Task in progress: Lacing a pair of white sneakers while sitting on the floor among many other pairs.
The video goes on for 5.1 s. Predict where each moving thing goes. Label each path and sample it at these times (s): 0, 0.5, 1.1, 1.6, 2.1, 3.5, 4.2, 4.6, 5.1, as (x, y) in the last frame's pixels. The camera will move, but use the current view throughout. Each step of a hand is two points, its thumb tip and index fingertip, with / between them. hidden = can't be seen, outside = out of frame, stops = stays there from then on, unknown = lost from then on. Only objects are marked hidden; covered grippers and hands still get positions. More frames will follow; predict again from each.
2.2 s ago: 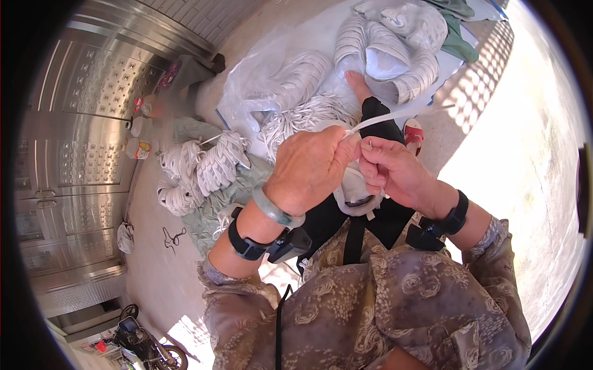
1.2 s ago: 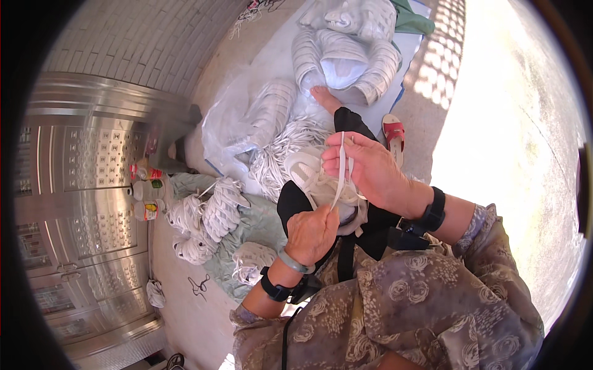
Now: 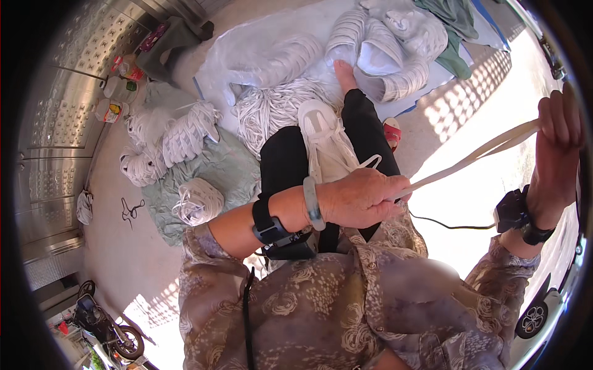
white shoelace: (454, 168) (450, 170) (436, 158) (488, 82) (456, 157) (350, 164) (376, 165) (357, 152) (351, 167)
left hand: (397, 209)/(404, 194) (355, 210)/(355, 202) (366, 238)/(362, 219) (394, 142)/(394, 108) (395, 218)/(375, 212) (379, 216)/(362, 225) (378, 205)/(360, 214) (388, 222)/(371, 219) (423, 226)/(406, 221)

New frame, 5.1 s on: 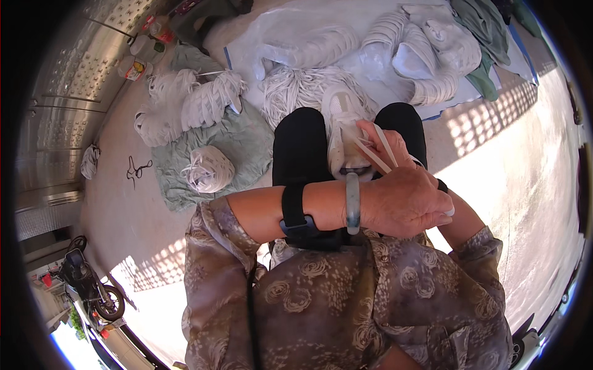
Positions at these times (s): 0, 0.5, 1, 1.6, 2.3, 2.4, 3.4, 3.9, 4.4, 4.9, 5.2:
white shoelace: (380, 153) (371, 168) (353, 132) (368, 143) (347, 123) (351, 124) (392, 116) (370, 126) (376, 113) (361, 113) (355, 116)
left hand: (445, 219)/(429, 212) (314, 209)/(315, 202) (222, 167)/(221, 172) (342, 162)/(343, 137) (293, 140)/(294, 140) (256, 149)/(254, 149) (106, 143)/(110, 146) (278, 136)/(280, 146) (344, 127)/(346, 129) (338, 108)/(345, 113) (335, 116)/(340, 120)
right hand: (363, 149)/(361, 140) (424, 160)/(424, 160) (468, 165)/(462, 156) (352, 149)/(350, 134) (399, 122)/(399, 120) (456, 130)/(456, 129) (560, 144)/(557, 154) (375, 147)/(376, 151) (358, 117)/(359, 118) (369, 120)/(368, 122) (367, 120)/(368, 122)

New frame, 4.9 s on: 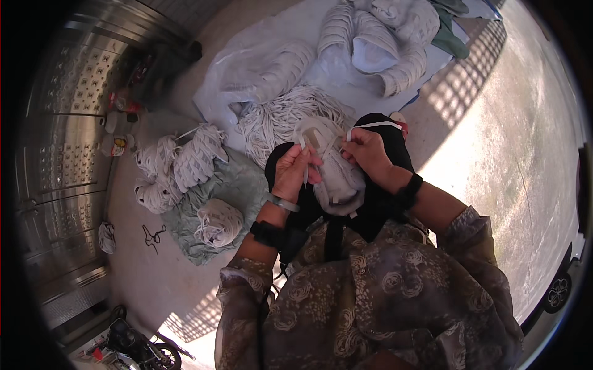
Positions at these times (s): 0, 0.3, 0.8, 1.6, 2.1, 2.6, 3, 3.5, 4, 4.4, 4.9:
white shoelace: (332, 142) (328, 148) (322, 155) (316, 159) (320, 157) (325, 154) (322, 154) (319, 153) (316, 157) (315, 156) (324, 155)
left hand: (308, 148)/(316, 150) (307, 157)/(314, 159) (282, 158)/(294, 160) (292, 164)/(299, 165) (305, 159)/(306, 161) (314, 160)/(309, 163) (331, 180)/(309, 163) (317, 180)/(310, 163) (312, 179)/(312, 170) (310, 174)/(315, 162) (311, 173)/(315, 161)
right hand: (343, 145)/(343, 146) (342, 145)/(343, 147) (339, 153)/(344, 153) (317, 192)/(326, 191) (336, 164)/(342, 165) (347, 160)/(352, 163) (341, 161)/(342, 158) (324, 172)/(323, 165) (323, 169)/(323, 162) (324, 164)/(323, 161) (346, 164)/(346, 158)

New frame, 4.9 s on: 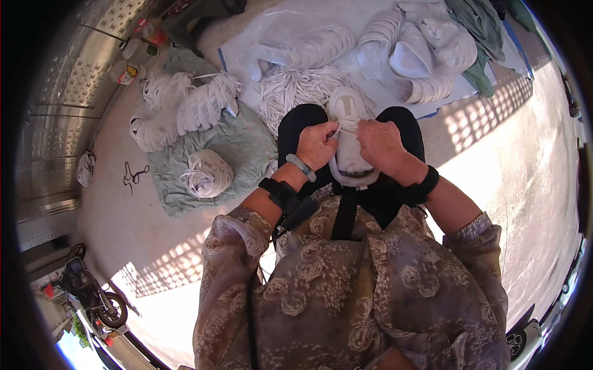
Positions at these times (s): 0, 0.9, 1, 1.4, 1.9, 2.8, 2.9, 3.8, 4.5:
white shoelace: (348, 127) (360, 127) (360, 128) (363, 130) (352, 129) (350, 131) (351, 131) (352, 134) (358, 130)
left hand: (330, 139)/(338, 130) (356, 131)/(354, 130) (355, 132)/(353, 132) (361, 137)/(354, 135) (323, 153)/(316, 156) (321, 128)/(326, 125) (330, 127)/(335, 123) (335, 120)/(338, 113) (350, 130)/(350, 122)
right hand: (367, 141)/(368, 136) (364, 145)/(368, 126) (363, 145)/(367, 128) (375, 140)/(368, 131) (380, 145)/(373, 125) (376, 138)/(376, 135) (377, 139)/(377, 136) (367, 123)/(360, 120) (361, 139)/(364, 137)

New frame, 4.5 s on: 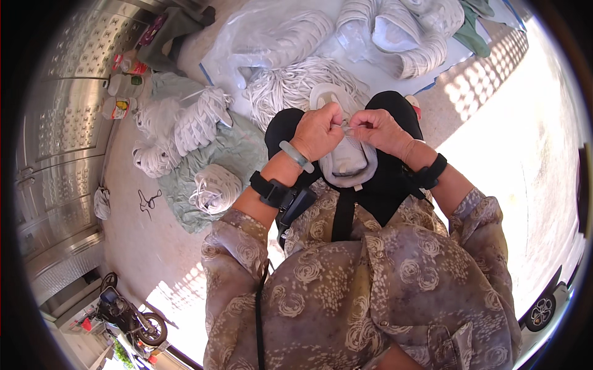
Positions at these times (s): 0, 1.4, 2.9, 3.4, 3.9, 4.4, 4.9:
white shoelace: (346, 127) (357, 128) (341, 134) (333, 135) (338, 135) (340, 134) (341, 128)
left hand: (337, 128)/(335, 120) (328, 132)/(322, 130) (285, 179)/(282, 180) (223, 224)/(224, 225) (173, 264)/(174, 263) (271, 182)/(274, 193) (317, 126)/(322, 136)
right hand: (352, 135)/(354, 132) (443, 144)/(445, 152) (448, 136)/(450, 141) (490, 131)/(489, 128) (567, 139)/(564, 130) (404, 151)/(403, 160) (364, 120)/(363, 121)

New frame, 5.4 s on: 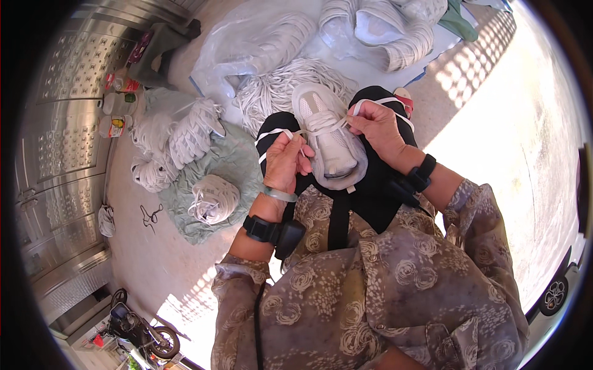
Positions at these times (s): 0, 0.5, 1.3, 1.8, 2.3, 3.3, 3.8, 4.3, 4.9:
white sneaker: (330, 136) (330, 136) (329, 135) (329, 135) (331, 131) (320, 137) (323, 141) (316, 128) (316, 128)
white shoelace: (327, 126) (326, 127) (326, 128) (327, 129) (327, 120) (309, 137) (347, 127) (314, 135) (323, 132)
left hand: (297, 132)/(304, 140) (296, 137)/(300, 142) (305, 131)/(303, 130) (330, 159)/(302, 138) (320, 150)/(308, 128) (317, 160)/(310, 136) (330, 157)/(315, 132) (405, 137)/(400, 141) (266, 144)/(270, 149)
right hand: (349, 120)/(350, 118) (355, 123)/(357, 122) (348, 125)/(351, 117) (351, 137)/(356, 119) (356, 131)/(358, 123) (324, 144)/(321, 137) (437, 131)/(438, 130) (423, 139)/(421, 134) (376, 141)/(375, 130)

